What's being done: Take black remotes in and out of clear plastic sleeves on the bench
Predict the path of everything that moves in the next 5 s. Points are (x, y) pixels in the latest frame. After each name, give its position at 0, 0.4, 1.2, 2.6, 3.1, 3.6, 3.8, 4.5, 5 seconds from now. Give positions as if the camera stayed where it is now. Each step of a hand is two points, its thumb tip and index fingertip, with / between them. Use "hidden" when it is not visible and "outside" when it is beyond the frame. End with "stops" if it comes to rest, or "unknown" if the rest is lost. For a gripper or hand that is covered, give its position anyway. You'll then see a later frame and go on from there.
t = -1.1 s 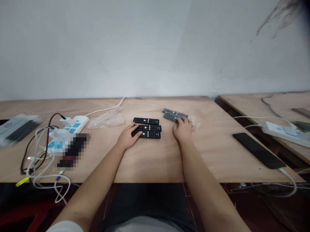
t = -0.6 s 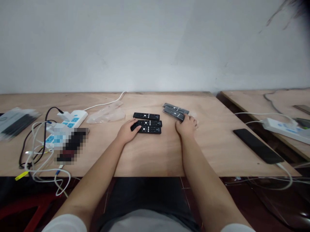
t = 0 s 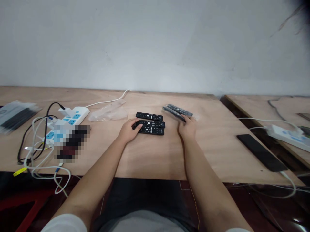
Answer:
black remote control: (175, 114) (155, 113) (144, 118) (143, 119) (144, 120) (146, 119) (145, 119) (148, 119) (152, 118)
clear plastic sleeve: (178, 115) (159, 113) (148, 118) (146, 119) (146, 120) (146, 119) (145, 119) (145, 119) (144, 117)
left hand: (141, 124)/(141, 120) (138, 119)/(137, 118) (133, 116)/(131, 121) (130, 114)/(129, 119) (130, 114)/(130, 120) (131, 114)/(130, 119) (132, 115)/(131, 120) (132, 117)/(131, 120) (126, 113)/(127, 115)
right hand: (181, 120)/(181, 115) (168, 120)/(165, 113) unknown

